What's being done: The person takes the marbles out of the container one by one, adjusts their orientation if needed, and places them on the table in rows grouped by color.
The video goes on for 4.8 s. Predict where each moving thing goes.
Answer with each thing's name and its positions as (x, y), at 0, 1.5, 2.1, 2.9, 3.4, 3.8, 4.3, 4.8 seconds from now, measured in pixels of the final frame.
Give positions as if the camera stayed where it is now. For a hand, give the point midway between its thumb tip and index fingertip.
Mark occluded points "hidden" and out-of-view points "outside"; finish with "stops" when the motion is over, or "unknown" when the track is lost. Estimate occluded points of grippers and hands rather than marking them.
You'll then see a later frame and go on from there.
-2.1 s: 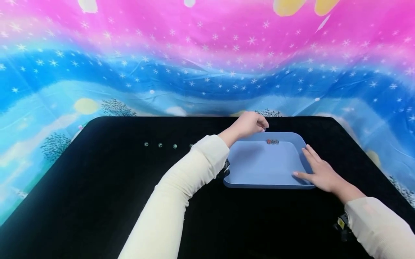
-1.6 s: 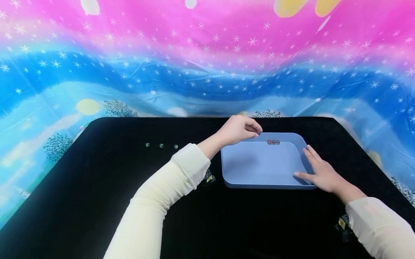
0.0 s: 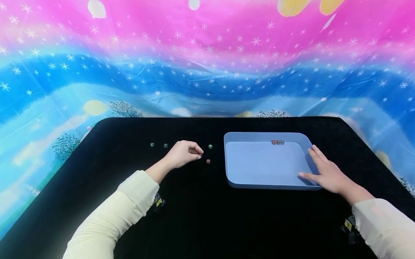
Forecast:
red glass marble: (201, 155) (196, 161) stops
left hand: (204, 156) (199, 164) (200, 163) (221, 150) (233, 148) (244, 145) (254, 140) (263, 136)

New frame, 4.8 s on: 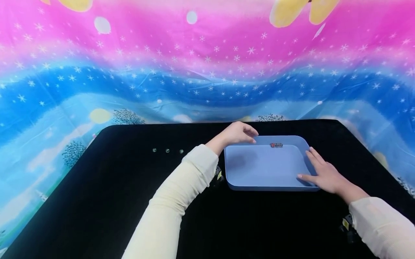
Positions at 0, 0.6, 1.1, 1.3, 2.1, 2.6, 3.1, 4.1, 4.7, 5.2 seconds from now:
red glass marble: (272, 145) (272, 145) (272, 145) (272, 145) (272, 145) (272, 145) (272, 145) (269, 145) (267, 140) (265, 133)
left hand: (260, 139) (268, 140) (270, 138) (272, 138) (276, 140) (277, 144) (280, 146) (271, 146) (271, 141) (269, 135)

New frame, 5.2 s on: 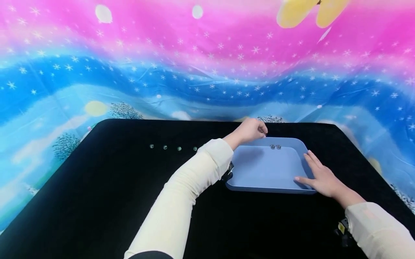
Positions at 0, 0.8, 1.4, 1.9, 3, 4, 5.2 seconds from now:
red glass marble: (265, 134) (246, 137) (226, 148) (201, 152) (178, 163) (177, 166) (177, 167)
left hand: (269, 136) (251, 139) (230, 149) (206, 153) (180, 163) (181, 168) (184, 157)

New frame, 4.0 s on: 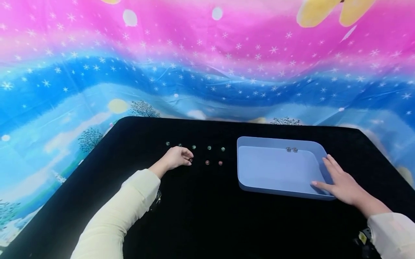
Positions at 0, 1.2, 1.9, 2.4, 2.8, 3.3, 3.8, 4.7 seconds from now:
left hand: (194, 162) (197, 152) (209, 144) (224, 141) (240, 136) (252, 133) (267, 133) (284, 134)

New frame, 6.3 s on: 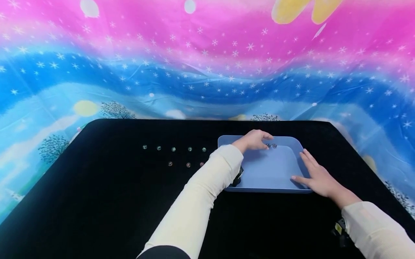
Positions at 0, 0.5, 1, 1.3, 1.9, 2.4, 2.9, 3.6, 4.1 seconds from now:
reddish glass marble: (268, 146) (268, 146) (268, 147) (267, 147) (265, 147) (266, 146) (268, 139) (263, 136) (255, 142)
left hand: (275, 144) (277, 147) (276, 151) (275, 149) (268, 147) (271, 146) (273, 139) (267, 137) (259, 142)

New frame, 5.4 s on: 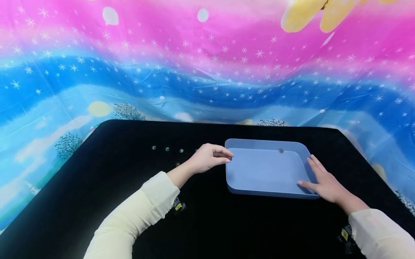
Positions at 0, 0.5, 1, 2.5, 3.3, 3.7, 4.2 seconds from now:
reddish glass marble: (231, 158) (211, 161) (193, 159) (164, 161) stops
left hand: (233, 159) (214, 161) (194, 159) (167, 160) (168, 162) (168, 161) (168, 152)

